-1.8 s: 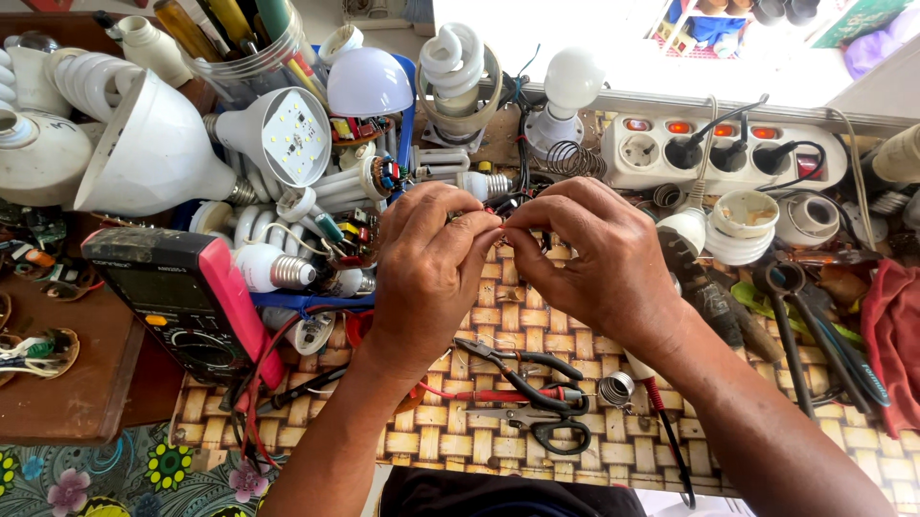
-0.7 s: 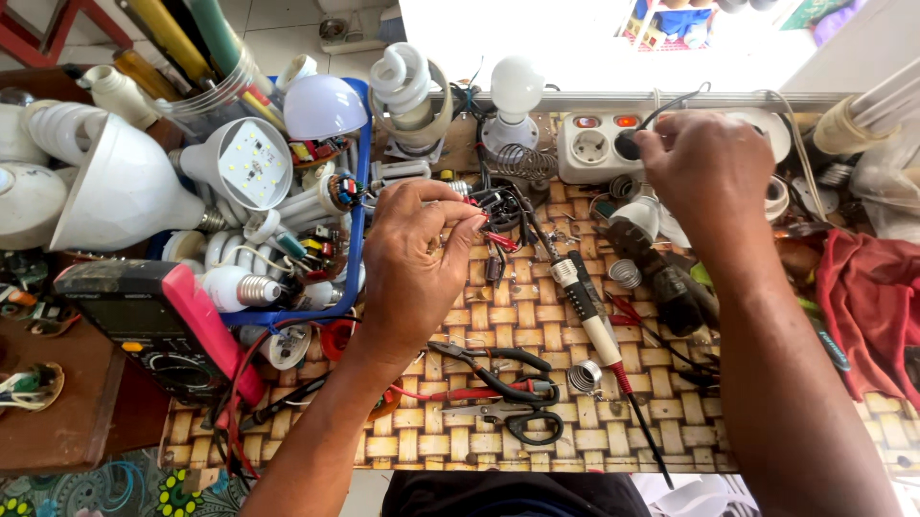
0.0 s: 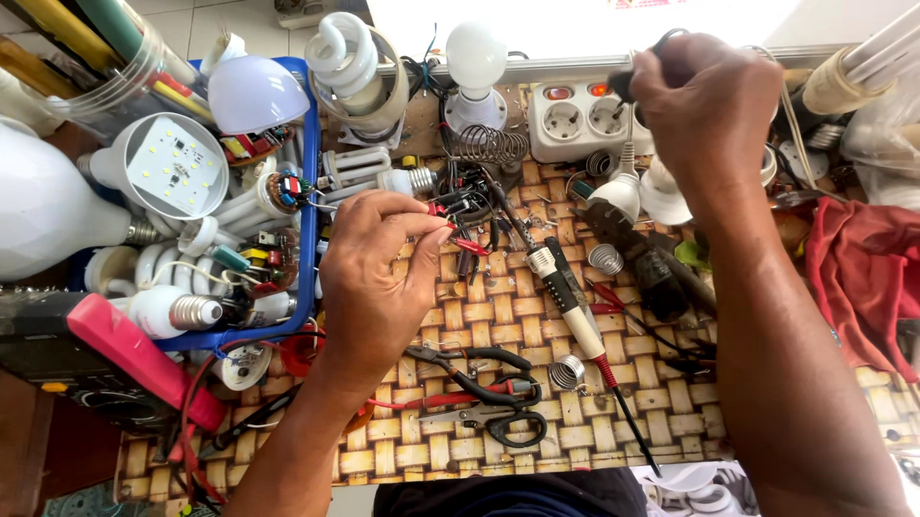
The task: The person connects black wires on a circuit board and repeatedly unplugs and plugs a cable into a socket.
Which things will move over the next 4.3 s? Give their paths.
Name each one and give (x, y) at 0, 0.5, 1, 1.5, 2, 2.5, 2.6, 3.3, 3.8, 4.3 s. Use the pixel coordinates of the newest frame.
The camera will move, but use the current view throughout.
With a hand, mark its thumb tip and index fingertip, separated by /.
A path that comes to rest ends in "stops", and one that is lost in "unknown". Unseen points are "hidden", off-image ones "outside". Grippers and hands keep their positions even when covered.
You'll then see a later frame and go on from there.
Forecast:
black power plug: (625, 85) (606, 110) stops
small circuit board with red clip lead: (444, 220) (442, 221) (423, 215) (388, 207) (384, 207) (377, 206) (377, 205) (384, 207) (406, 205) (405, 209)
thin black wire lead: (493, 233) (493, 233) (493, 233) (493, 233) (453, 247) (451, 235) (451, 228) (464, 202) (469, 195) (470, 197)
left hand: (442, 225)/(443, 225) (441, 228)/(439, 230) (421, 218)/(420, 223) (381, 207)/(380, 211) (377, 201)/(377, 207) (368, 202)/(366, 213) (367, 201)/(366, 212) (374, 202)/(378, 208) (396, 222)/(408, 221) (396, 218)/(402, 224)
right hand: (636, 47)/(637, 58) (606, 83)/(624, 90) (604, 101)/(623, 106) (507, 251)/(488, 244) (486, 268)/(464, 260) (479, 267)/(469, 257) (480, 254)/(474, 243) (486, 208)/(488, 200) (493, 198)/(487, 190) (496, 193)/(489, 186)

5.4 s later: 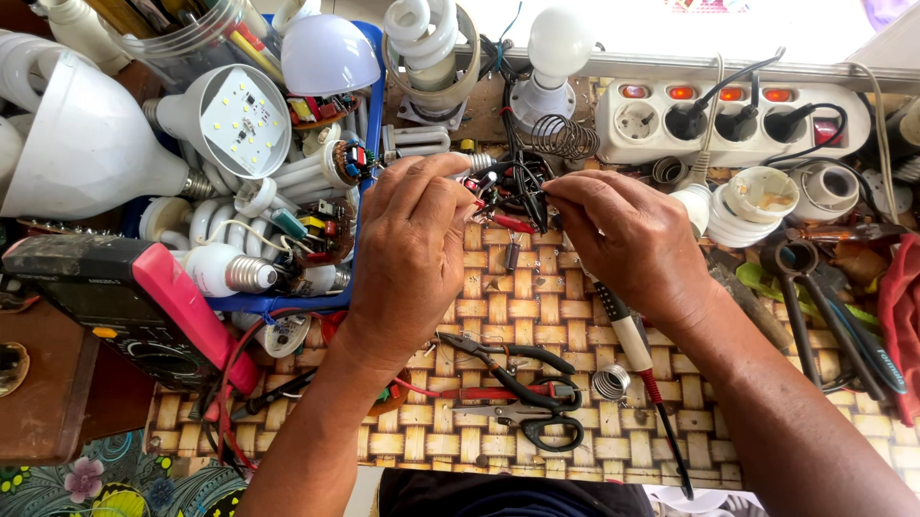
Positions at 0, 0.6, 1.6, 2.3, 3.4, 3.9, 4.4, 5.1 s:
small circuit board with red clip lead: (474, 192) (468, 191) (451, 182) (452, 184) (473, 208) (481, 213) (467, 208) (484, 205)
thin black wire lead: (539, 195) (531, 206) (549, 188) (544, 198) (533, 219) (535, 214) (528, 238) (528, 238)
left hand: (464, 199)/(465, 207) (456, 190)/(455, 203) (436, 180)/(443, 191) (440, 186)/(448, 190) (460, 218)/(474, 213) (462, 219)/(480, 217) (457, 213)/(467, 214) (482, 208)/(477, 215)
right hand: (559, 200)/(551, 187) (548, 214)/(544, 202) (566, 198)/(565, 184) (564, 212)/(563, 206) (557, 220)/(550, 215) (554, 222)/(550, 218) (558, 253)/(548, 244) (677, 120)/(663, 112)

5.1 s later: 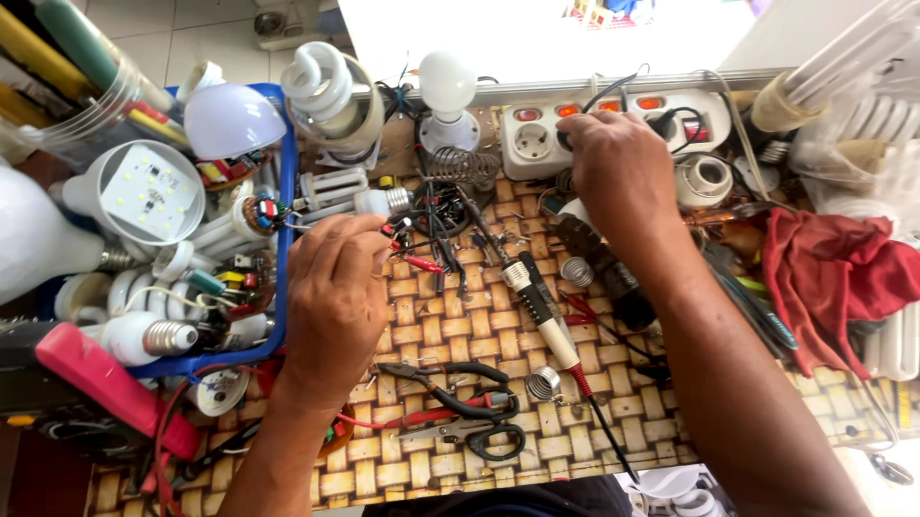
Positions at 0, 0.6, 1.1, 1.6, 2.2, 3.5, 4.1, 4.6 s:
black power plug: (568, 138) (608, 93) (586, 128) (570, 135) (568, 138) (560, 138) stops
small circuit board with red clip lead: (391, 237) (405, 234) (403, 236) (397, 238) (382, 240) (372, 239) stops
thin black wire lead: (454, 260) (454, 260) (454, 260) (454, 260) (454, 260) (453, 257) (451, 241) (454, 233)
left hand: (389, 241)/(386, 247) (391, 240)/(399, 243) (390, 243)/(398, 247) (394, 243)/(393, 247) (368, 247)/(378, 250) (364, 243)/(369, 247) (350, 246)/(361, 243) (360, 242)/(369, 242)
right hand: (572, 134)/(560, 129) (612, 87)/(618, 55) (576, 120)/(574, 106) (574, 129)/(558, 124) (576, 134)/(560, 127) (477, 284)/(445, 281) (466, 240)/(459, 238) (455, 231)/(457, 231)

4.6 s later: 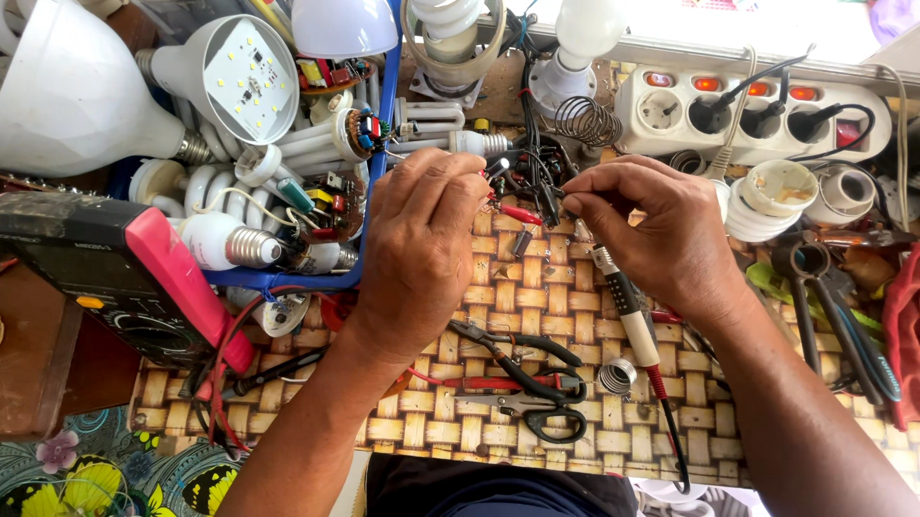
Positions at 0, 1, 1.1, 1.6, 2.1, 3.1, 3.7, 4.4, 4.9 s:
black power plug: (709, 113) (709, 113) (709, 113) (709, 113) (709, 113) (720, 101) (728, 104) (719, 104) (712, 112)
small circuit board with red clip lead: (487, 191) (496, 189) (497, 189) (484, 183) (480, 182) (573, 174) (569, 173) (563, 165) (561, 168)
thin black wire lead: (553, 198) (554, 197) (555, 197) (565, 222) stops
left hand: (474, 187)/(485, 189) (483, 196)/(495, 199) (481, 193)/(494, 199) (469, 184)/(478, 190) (461, 182)/(473, 187) (575, 173)/(565, 174) (556, 182)/(559, 180) (565, 184)/(555, 190) (558, 182)/(553, 186)
right hand: (569, 196)/(570, 197) (570, 196)/(570, 199) (571, 197)/(570, 199) (578, 222)/(572, 212) (553, 253)/(548, 243) (728, 88)/(717, 81) (734, 90)/(733, 76) (723, 104)/(720, 88) (717, 112)/(712, 97)

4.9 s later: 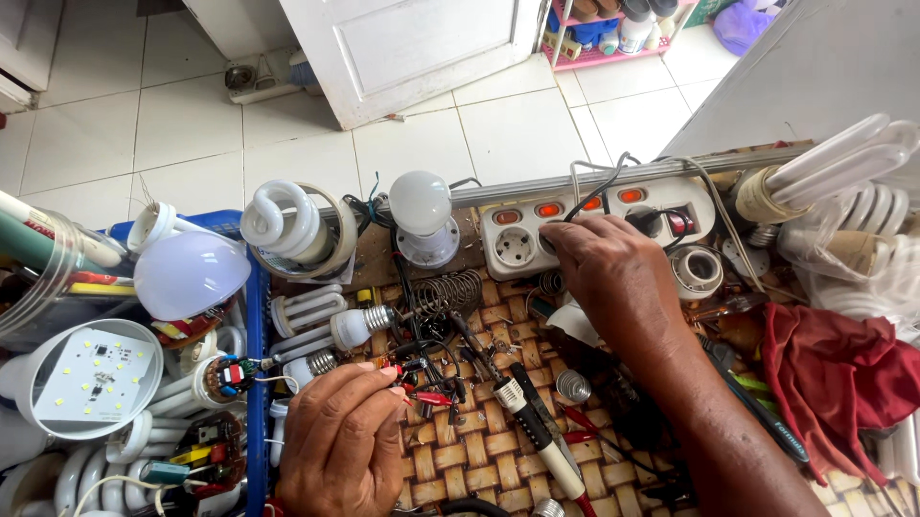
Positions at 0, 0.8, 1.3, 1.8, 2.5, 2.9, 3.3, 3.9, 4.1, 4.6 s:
small circuit board with red clip lead: (401, 381) (403, 378) (402, 381) (371, 375) (359, 370) (356, 374) (357, 375) (362, 369) stops
thin black wire lead: (459, 389) (459, 389) (459, 389) (459, 389) (437, 377) (428, 370) (426, 365) (411, 379) stops
left hand: (396, 403)/(401, 395) (398, 400)/(404, 395) (398, 398)/(399, 398) (355, 380)/(366, 376) (336, 371)/(349, 372) (340, 371)/(352, 372) (340, 378)/(354, 379) (347, 377)/(361, 378) stops
right hand: (556, 241)/(547, 229) (564, 222)/(570, 222) (558, 228)/(568, 221) (496, 385)/(484, 376) (483, 415)/(450, 410) (455, 364)/(450, 355) (455, 353)/(456, 345) (449, 358)/(447, 356) (448, 360)/(447, 354) (455, 353)/(450, 347)

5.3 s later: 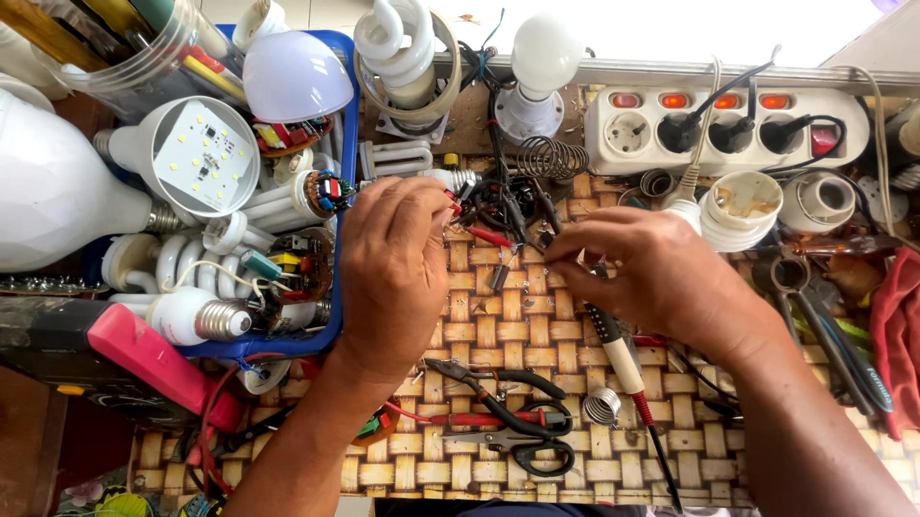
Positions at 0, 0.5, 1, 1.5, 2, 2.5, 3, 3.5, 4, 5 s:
black power plug: (678, 132) (678, 132) (678, 132) (678, 132) (681, 133) (701, 122) (720, 158) (732, 136) (750, 135) (772, 120)
small circuit board with red clip lead: (453, 205) (440, 206) (424, 212) (422, 213) (447, 225) (438, 223) (423, 217) (441, 225) (442, 224) (433, 222)
left hand: (434, 205)/(444, 207) (413, 198)/(431, 196) (398, 200)/(414, 202) (404, 200)/(408, 202) (425, 220)/(432, 224) (417, 215)/(425, 222) (401, 206)/(407, 213) (419, 221)/(430, 228) (423, 218)/(429, 226) (416, 214)/(421, 220)
right hand: (553, 274)/(544, 265) (593, 255)/(611, 255) (605, 260)/(623, 259) (577, 267)/(579, 273) (703, 131)/(693, 123) (737, 89)/(719, 90) (734, 114)/(732, 112) (755, 108)/(765, 82) (795, 81)/(806, 75) (829, 66)/(824, 66)

